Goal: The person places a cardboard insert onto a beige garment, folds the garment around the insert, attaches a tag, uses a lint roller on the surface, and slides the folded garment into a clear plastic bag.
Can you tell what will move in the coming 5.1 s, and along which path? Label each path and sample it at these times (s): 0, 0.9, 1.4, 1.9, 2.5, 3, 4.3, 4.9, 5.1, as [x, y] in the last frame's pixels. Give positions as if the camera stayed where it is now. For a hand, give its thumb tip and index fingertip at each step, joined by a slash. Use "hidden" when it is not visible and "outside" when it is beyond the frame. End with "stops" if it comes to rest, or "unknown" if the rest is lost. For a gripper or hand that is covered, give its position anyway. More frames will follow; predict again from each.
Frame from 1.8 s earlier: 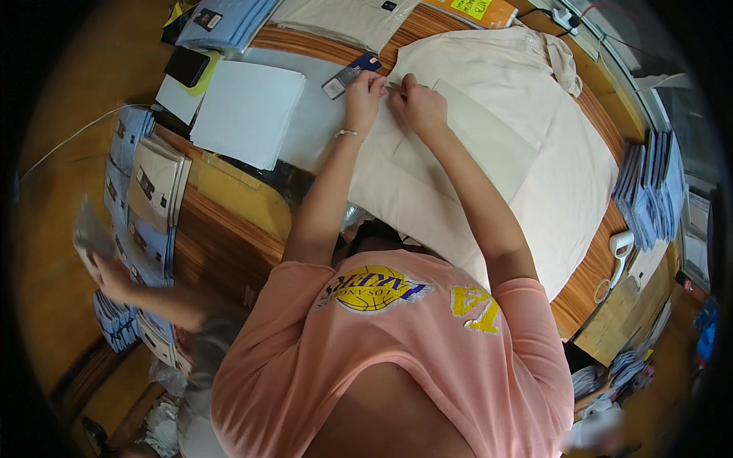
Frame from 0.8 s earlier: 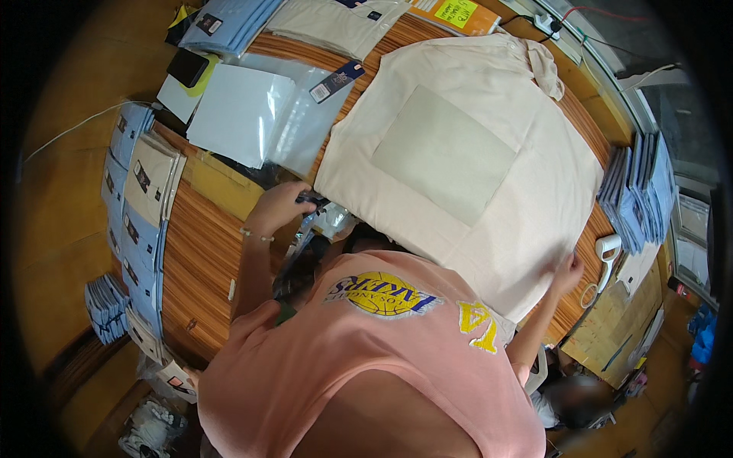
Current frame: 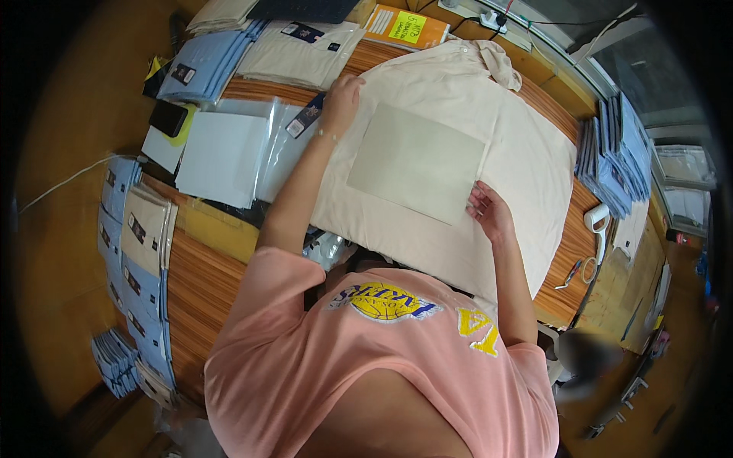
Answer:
grey-green cardboard insert: [416, 161] [394, 144] [389, 147] stops
left hand: [360, 92]/[362, 87] [329, 152]/[327, 131] [373, 191]/[365, 162] [367, 191]/[361, 164] [372, 199]/[368, 176] [365, 238]/[373, 235] [326, 133]/[332, 125] [320, 180]/[324, 172] [349, 210]/[354, 206]
right hand: [484, 187]/[477, 183] [445, 156]/[448, 148] [438, 161]/[447, 149] [432, 169]/[436, 149] [446, 174]/[450, 153] [499, 319]/[503, 311] [407, 176]/[406, 151] unknown

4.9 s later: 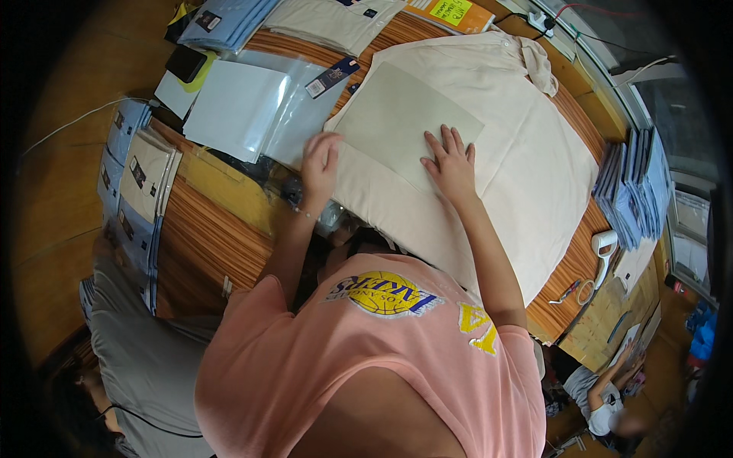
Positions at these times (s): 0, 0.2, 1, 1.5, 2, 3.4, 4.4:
beige long-sleeved garment: [462, 164] [462, 164] [461, 166] [481, 184] [484, 161] [484, 174] [470, 182]
left hand: [336, 144]/[341, 137] [360, 180]/[366, 177] [371, 199]/[384, 198] [341, 184]/[332, 170] [446, 161]/[461, 151] [451, 157]/[460, 147] [469, 173]/[461, 169]

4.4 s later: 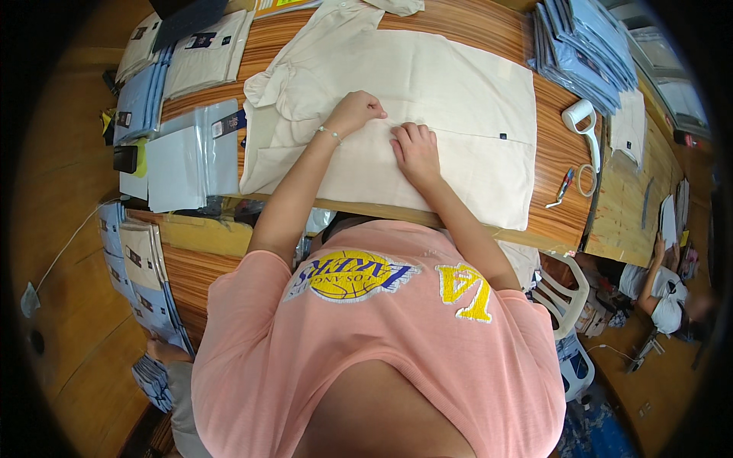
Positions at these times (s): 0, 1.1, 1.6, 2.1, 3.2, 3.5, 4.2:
beige long-sleeved garment: [392, 124] [375, 112] [361, 116] [362, 124] [395, 126] stops
left hand: [384, 116]/[377, 116] [289, 127]/[284, 115] [297, 125]/[288, 111] [295, 116]/[294, 109] [264, 159]/[271, 152] [275, 166]/[268, 158] [326, 145]/[326, 125]
right hand: [394, 142]/[395, 131] [293, 82]/[282, 71] [376, 3]/[380, 8] [389, 10]/outside [474, 188]/[476, 181] [473, 192]/[475, 184] [507, 157]/[522, 140]

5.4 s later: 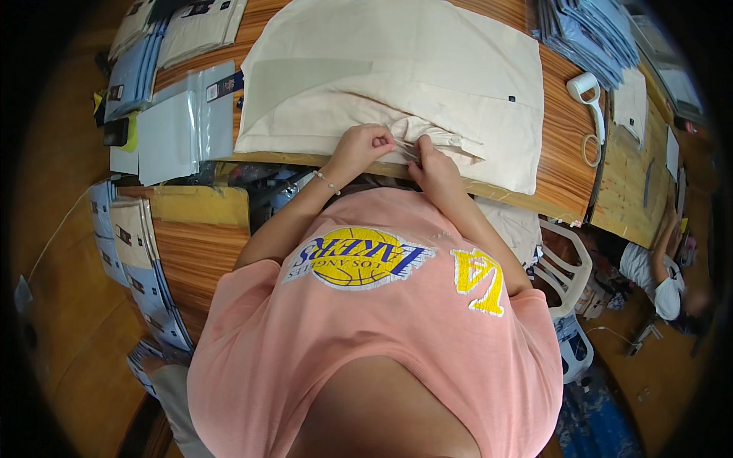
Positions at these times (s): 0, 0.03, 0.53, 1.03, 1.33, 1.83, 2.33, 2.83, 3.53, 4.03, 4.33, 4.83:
beige long-sleeved garment: [395, 89] [394, 90] [393, 90] [392, 90] [392, 90] [392, 90] [398, 86] [405, 88] [401, 115] stops
small red and blue thread snips: [408, 149] [407, 149] [406, 151] [416, 147] [419, 138] [420, 138] [566, 155] [570, 158] [575, 163] stops
left hand: [394, 148]/[390, 143] [393, 149]/[390, 144] [395, 152]/[392, 148] [394, 160]/[391, 149] [405, 147]/[403, 140] [401, 136]/[397, 132] [304, 126]/[308, 107] [323, 1]/outside [271, 123]/[271, 122] [365, 124]/[370, 100] [362, 129]/[370, 104] [442, 165]/[445, 153]
right hand: [413, 164]/[422, 149] [411, 164]/[420, 149] [406, 158]/[413, 147] [413, 151]/[416, 138] [414, 142]/[419, 139] [413, 142]/[426, 130] [557, 152]/[571, 149] [514, 45]/[515, 40] [539, 173]/[536, 164] [521, 124]/[529, 107] [503, 143]/[521, 121] [483, 164]/[490, 140]

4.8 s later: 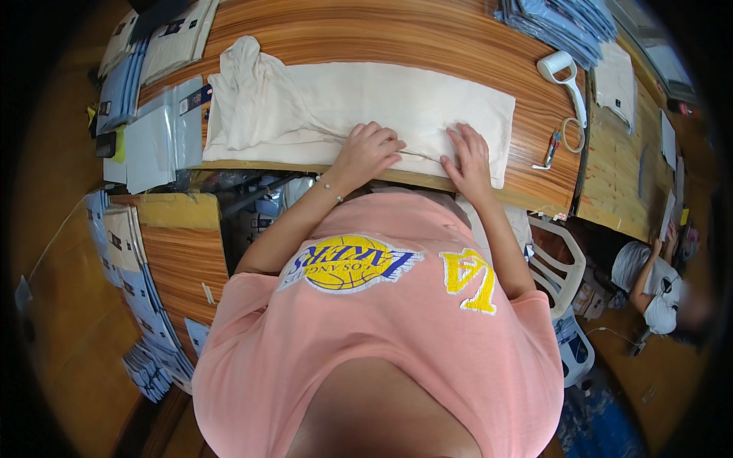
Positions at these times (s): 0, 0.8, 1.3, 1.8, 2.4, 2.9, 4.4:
beige long-sleeved garment: [366, 117] [366, 117] [368, 114] [346, 113] [326, 105] [346, 118] [354, 116]
left hand: [396, 159]/[398, 147] [393, 117]/[393, 109] [430, 81]/[423, 80] [233, 111]/[234, 115] [274, 80]/[284, 94] [266, 107]/[261, 109] [391, 91]/[410, 99]

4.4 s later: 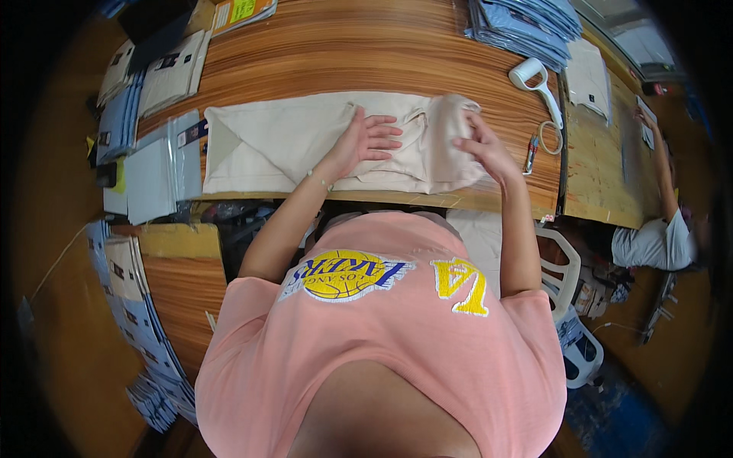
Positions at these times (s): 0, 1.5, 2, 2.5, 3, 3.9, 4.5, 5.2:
beige long-sleeved garment: [344, 143] [332, 147] [372, 136] stops
left hand: [376, 116]/[393, 122] [382, 191]/[396, 178] [300, 132]/[296, 122] [307, 129]/[305, 124] [301, 122]/[301, 122] [307, 131]/[296, 132] [303, 125]/[303, 125] [298, 120]/[301, 121]
right hand: [455, 141]/[455, 114] [438, 141]/[422, 146] [385, 80]/[393, 74] [375, 72]/[374, 76] [374, 71]/[369, 70] [375, 71]/[383, 68] [373, 63]/[374, 65] [374, 68]/[371, 62]

